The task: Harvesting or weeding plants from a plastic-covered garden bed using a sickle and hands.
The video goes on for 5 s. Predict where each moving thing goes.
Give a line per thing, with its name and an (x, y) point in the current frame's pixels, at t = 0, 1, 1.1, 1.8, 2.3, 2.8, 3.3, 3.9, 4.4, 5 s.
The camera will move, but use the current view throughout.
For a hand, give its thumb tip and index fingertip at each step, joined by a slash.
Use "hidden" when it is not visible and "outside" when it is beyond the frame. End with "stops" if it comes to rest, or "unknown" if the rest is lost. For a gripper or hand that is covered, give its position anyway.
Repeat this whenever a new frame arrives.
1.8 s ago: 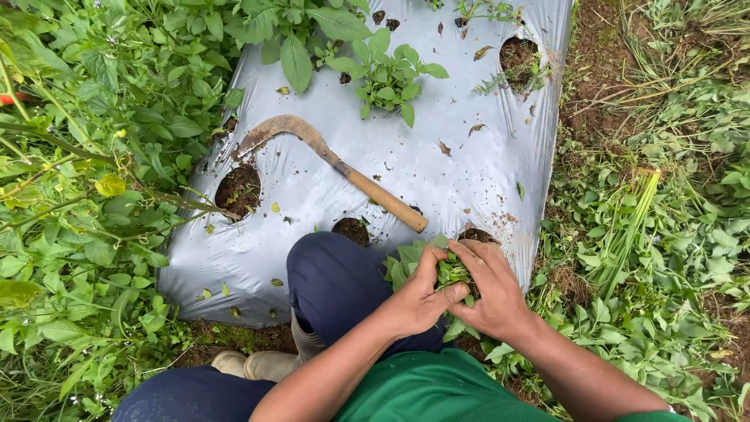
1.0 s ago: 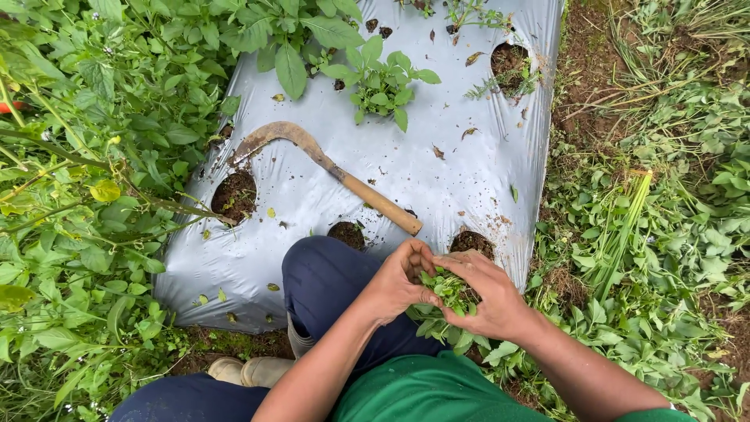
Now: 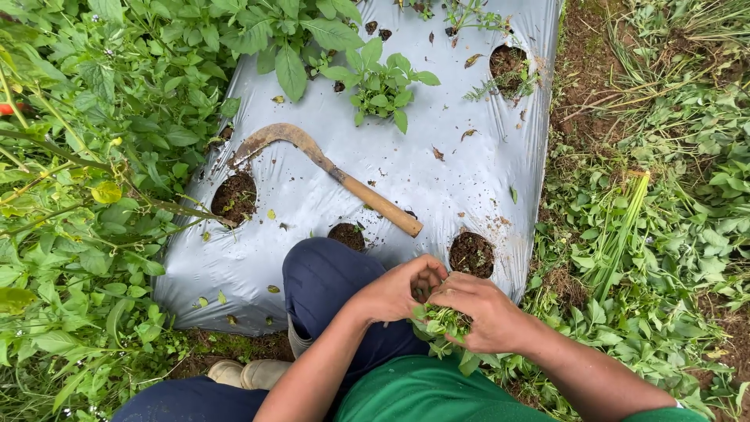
bunch of small leafy weeds: (443, 326) (588, 353) (622, 368) hidden hidden hidden hidden hidden hidden hidden
left hand: (437, 322)/(447, 282) (430, 274)/(435, 269) (430, 273)/(435, 268) (397, 240)/(402, 232) (366, 158)/(362, 139) (388, 117)/(364, 93) (369, 125)/(363, 100) (367, 118)/(358, 97) (368, 119)/(353, 85) (362, 116)/(355, 89)
right hand: (441, 337)/(429, 303) (579, 316)/(556, 288) (611, 334)/(595, 299) (406, 216)/(406, 209) (406, 142)/(405, 138) (400, 136)/(407, 130) (390, 117)/(392, 118) (382, 115)/(383, 92) (400, 93)/(398, 82) (380, 112)/(377, 102)

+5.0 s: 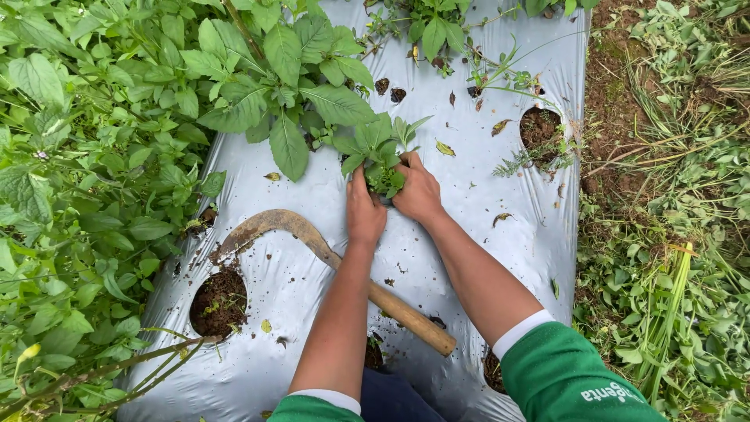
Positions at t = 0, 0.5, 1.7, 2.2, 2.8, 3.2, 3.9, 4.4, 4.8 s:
broad-leaved weed clump: (381, 155) (388, 163) (393, 175) (436, 158) (452, 149) (421, 153) (420, 134) (429, 126) (492, 166)
left hand: (372, 194)/(363, 163) (376, 201)/(367, 156) (384, 209)/(371, 160) (396, 195)/(379, 158) (402, 199)/(386, 157) (401, 198)/(385, 164) (407, 203)/(369, 170) (406, 202)/(372, 169) (406, 205)/(379, 176)
right hand: (394, 192)/(389, 178) (401, 191)/(390, 176) (399, 189)/(392, 190) (414, 181)/(415, 175) (448, 152)/(448, 162) (405, 156)/(411, 147) (417, 143)/(420, 132) (417, 132)/(422, 124) (490, 179)/(493, 172)

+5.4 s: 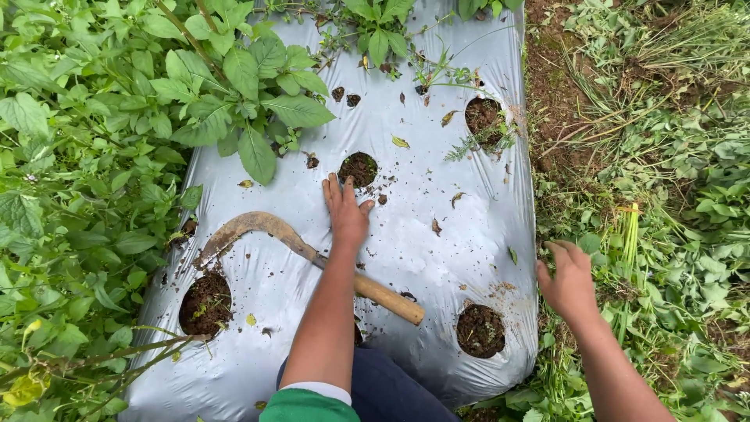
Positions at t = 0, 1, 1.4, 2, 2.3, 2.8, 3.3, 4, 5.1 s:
sickle with wooden handle: (319, 259) (369, 230) (420, 233) (367, 303) (329, 329) outside outside outside outside
left hand: (372, 201)/(350, 178) (273, 328)/(273, 303) (269, 410)/(267, 372) outside outside outside outside outside outside
right hand: (539, 262)/(548, 246) (403, 305)/(412, 281) (416, 329)/(420, 316) (383, 376)/(382, 356) outside/(330, 401) outside outside outside outside

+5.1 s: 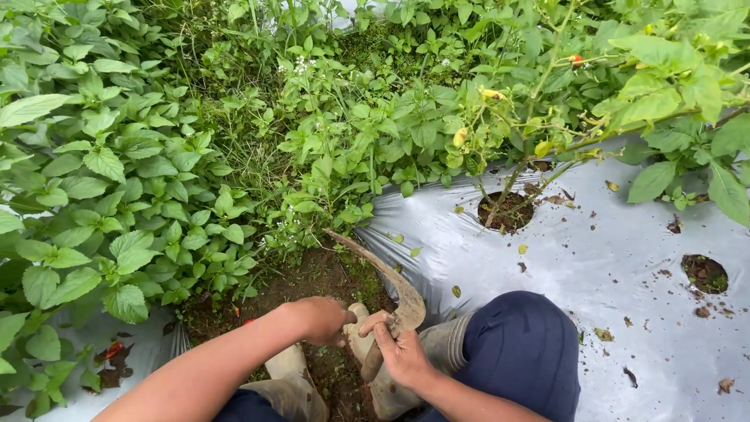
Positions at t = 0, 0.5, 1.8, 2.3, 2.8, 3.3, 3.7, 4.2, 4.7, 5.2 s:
sickle with wooden handle: (405, 315) (410, 313) (413, 316) (463, 321) (474, 316) (469, 314) (470, 314) (433, 321) (397, 354) (386, 349)
left hand: (342, 345)/(354, 321) (351, 337)/(363, 313) (346, 320)/(375, 313) (380, 305)/(396, 304) (381, 268)/(415, 277) (397, 272)/(406, 280) (373, 268)/(396, 279) (286, 280)/(292, 258) (89, 406)/(87, 378) outside/(162, 401)
right hand: (380, 324)/(362, 333) (384, 323)/(364, 335) (395, 323)/(373, 332) (435, 318)/(405, 318) (446, 307)/(421, 308) (442, 306)/(417, 309) (438, 310)/(414, 314) (387, 330)/(370, 339) (345, 369)/(322, 379) (351, 368)/(334, 376)

